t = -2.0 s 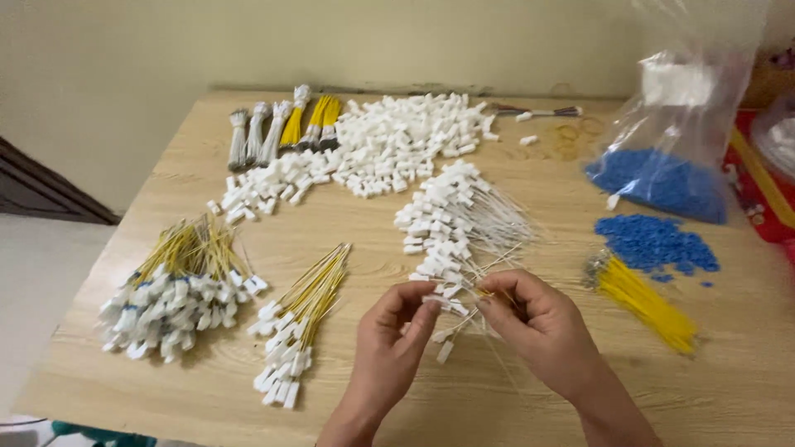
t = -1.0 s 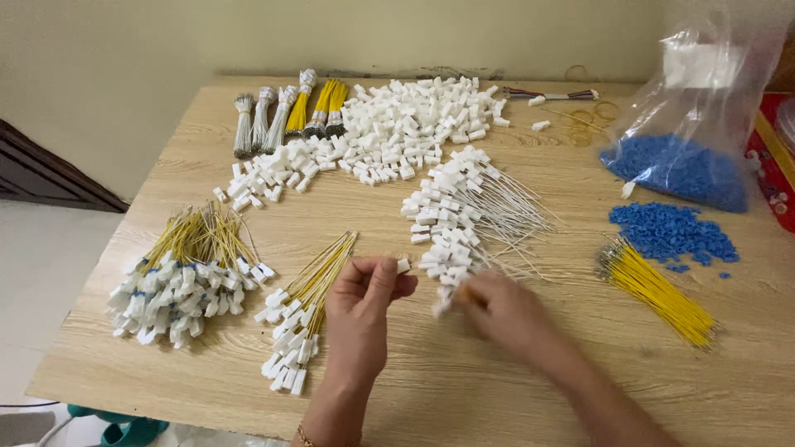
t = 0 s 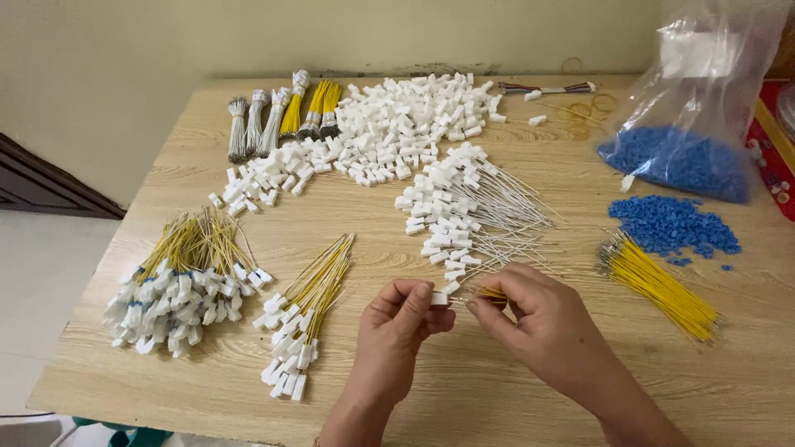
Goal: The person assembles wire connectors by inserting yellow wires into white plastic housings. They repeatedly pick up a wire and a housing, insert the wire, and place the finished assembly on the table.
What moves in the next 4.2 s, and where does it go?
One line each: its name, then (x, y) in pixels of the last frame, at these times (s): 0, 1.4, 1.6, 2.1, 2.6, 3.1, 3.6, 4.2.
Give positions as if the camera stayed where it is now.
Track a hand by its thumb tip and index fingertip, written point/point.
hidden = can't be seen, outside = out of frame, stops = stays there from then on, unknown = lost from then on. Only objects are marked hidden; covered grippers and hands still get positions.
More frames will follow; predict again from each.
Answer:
white connector housing with wire: (439, 298) (450, 303) (446, 306) (434, 337) stops
small bunch of yellow wires: (492, 294) (476, 298) (470, 300) (539, 248) (548, 270) (543, 271) (540, 270) (531, 281)
left hand: (422, 287)/(431, 295) (435, 294)/(440, 300) (429, 295)/(434, 301) (440, 301)/(428, 290) (454, 278)/(434, 265) (464, 256)/(460, 250) (457, 255)/(451, 253) (456, 270)/(449, 261)
right hand: (473, 307)/(476, 295) (467, 309)/(466, 302) (460, 312)/(463, 310) (535, 261)/(534, 258) (524, 278)/(523, 272) (523, 278)/(516, 271) (515, 275)/(510, 266) (503, 285)/(500, 279)

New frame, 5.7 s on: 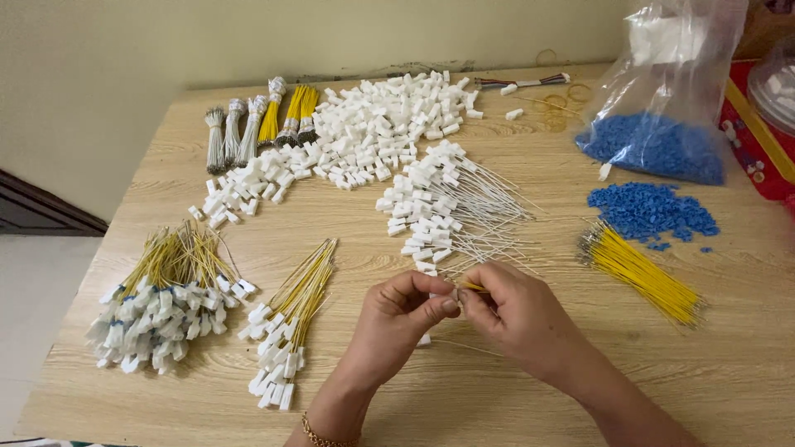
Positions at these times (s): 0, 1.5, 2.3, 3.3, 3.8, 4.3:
white connector housing with wire: (445, 296) (432, 275) (440, 291) (439, 310) (424, 343) (424, 343)
white connector housing with wire: hidden hidden hidden hidden (415, 301) (415, 280)
small bunch of yellow wires: (473, 287) (498, 284) (484, 289) hidden hidden hidden
left hand: (447, 302)/(449, 292) (429, 279)/(435, 271) (425, 288)/(436, 280) (430, 307)/(437, 299) (417, 308)/(409, 298) (412, 287)/(419, 271)
right hand: (465, 299)/(469, 293) (479, 290)/(478, 284) (467, 299)/(471, 287) (454, 310)/(453, 305) (454, 316)/(448, 303) (454, 303)/(455, 293)

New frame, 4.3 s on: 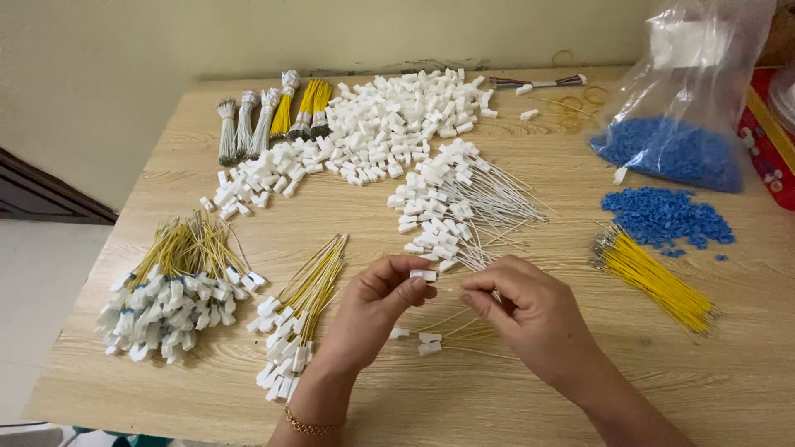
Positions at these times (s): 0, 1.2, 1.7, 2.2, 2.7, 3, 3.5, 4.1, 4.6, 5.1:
white connector housing with wire: (424, 276) (438, 287) (436, 295) (419, 326) (419, 326) (419, 326) (419, 326) hidden hidden hidden
white connector housing with wire: hidden hidden hidden hidden hidden hidden (445, 239) (454, 275) (452, 280) (446, 275)
small bunch of yellow wires: hidden hidden hidden hidden hidden hidden (705, 221) (659, 237) (594, 293) (600, 269)
left hand: (422, 283)/(429, 267) (432, 293)/(441, 275) (436, 296)/(447, 287) (417, 315)/(413, 294) (425, 212)/(428, 203) (429, 211)/(429, 197) (442, 249)/(440, 238) (454, 289)/(455, 269) (455, 291)/(457, 276) (444, 286)/(447, 273)
right hand: (465, 300)/(466, 290) (469, 299)/(470, 291) (458, 299)/(461, 291) (589, 252)/(589, 237) (636, 249)/(642, 250) (641, 258)/(653, 257) (712, 222)/(713, 219) (634, 242)/(631, 244) (579, 303)/(603, 301) (583, 283)/(582, 297)

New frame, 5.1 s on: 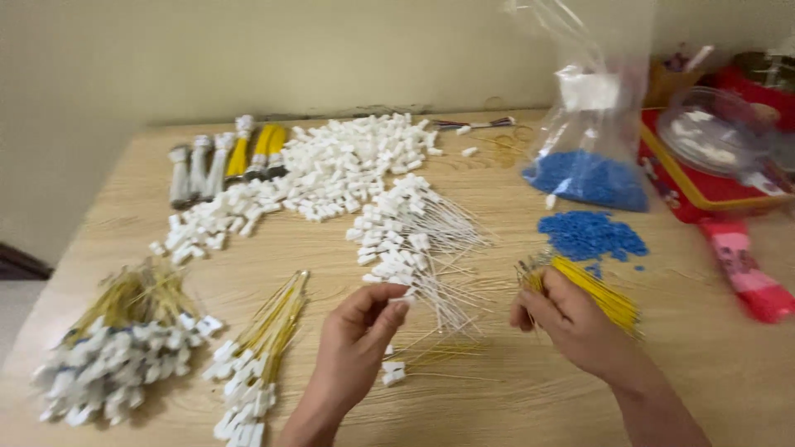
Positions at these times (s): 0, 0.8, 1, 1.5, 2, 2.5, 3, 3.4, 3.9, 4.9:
white connector housing with wire: (402, 298) (407, 310) (411, 314) (412, 316) (410, 330) (379, 352) stops
small bunch of yellow wires: (535, 282) (453, 300) (450, 306) (451, 310) (436, 319) (496, 258) (495, 272) (493, 274) (463, 292) (453, 302)
left hand: (401, 308)/(403, 296) (395, 312)/(403, 300) (400, 314)/(408, 305) (401, 315)/(409, 306) (403, 329)/(408, 322) (384, 314)/(382, 304) (386, 232)/(397, 230) (384, 233)/(388, 227) (401, 306)/(404, 292) (402, 314)/(405, 302)
right hand: (523, 296)/(524, 309) (436, 316)/(439, 310) (437, 318)/(439, 308) (436, 323)/(446, 321) (427, 331)/(438, 325) (487, 266)/(485, 264) (481, 283)/(479, 280) (472, 284)/(466, 283) (442, 305)/(444, 297) (436, 318)/(444, 313)

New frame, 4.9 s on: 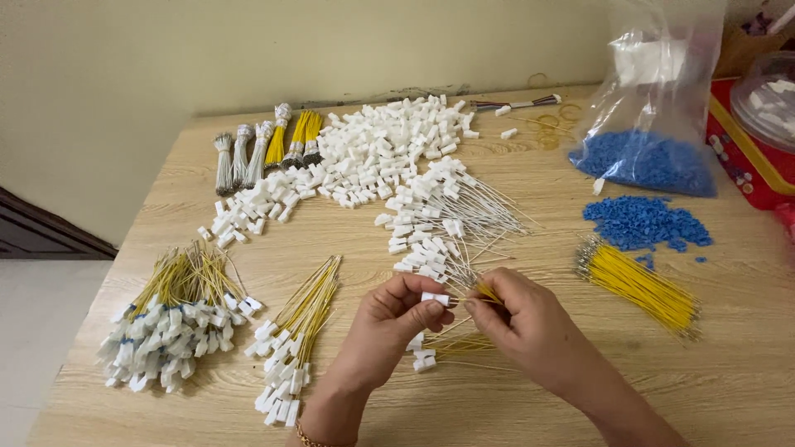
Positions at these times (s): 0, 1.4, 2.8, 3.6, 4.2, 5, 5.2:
white connector housing with wire: (435, 299) (413, 315) stops
white connector housing with wire: hidden hidden (437, 300) (440, 309) (417, 325) stops
white connector housing with wire: hidden hidden hidden hidden hidden (433, 227) (418, 238)
small bunch of yellow wires: (489, 293) (549, 261) (483, 297) (468, 302) (527, 246) (532, 266) (517, 268)
left hand: (436, 303)/(440, 291) (448, 227)/(460, 230) (438, 308)/(443, 293) (438, 311)/(443, 303) (431, 252)/(435, 244) (444, 236)/(444, 220) (422, 244)/(424, 230)
right hand: (470, 309)/(479, 304) (526, 270)/(519, 264) (471, 307)/(474, 292) (461, 313)/(465, 302) (520, 261)/(518, 256) (504, 273)/(497, 269) (491, 278)/(487, 277)

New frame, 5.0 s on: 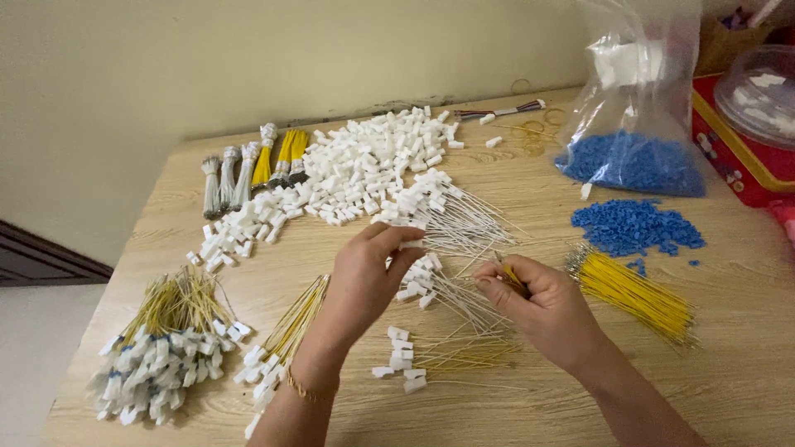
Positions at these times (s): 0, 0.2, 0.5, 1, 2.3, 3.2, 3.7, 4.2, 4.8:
white connector housing with wire: (411, 245) (395, 257) (417, 306) (422, 316) hidden hidden hidden hidden hidden
small bunch of yellow wires: (513, 279) (497, 282) (475, 300) (457, 313) (511, 270) (493, 283) (486, 289) (468, 300) (474, 301)
left hand: (423, 254)/(422, 237) (400, 263)/(401, 249) (417, 307)/(425, 293) (418, 318)/(429, 306) (416, 292)/(417, 280) (426, 284)/(429, 274) (406, 269)/(409, 259) (432, 311)/(431, 307) (413, 316)/(423, 306)
right hand: (485, 287)/(479, 284) (471, 294)/(468, 292) (453, 313)/(453, 299) (443, 327)/(444, 312) (497, 284)/(498, 277) (479, 299)/(474, 292) (472, 303)/(471, 298) (449, 314)/(451, 305) (455, 328)/(460, 321)

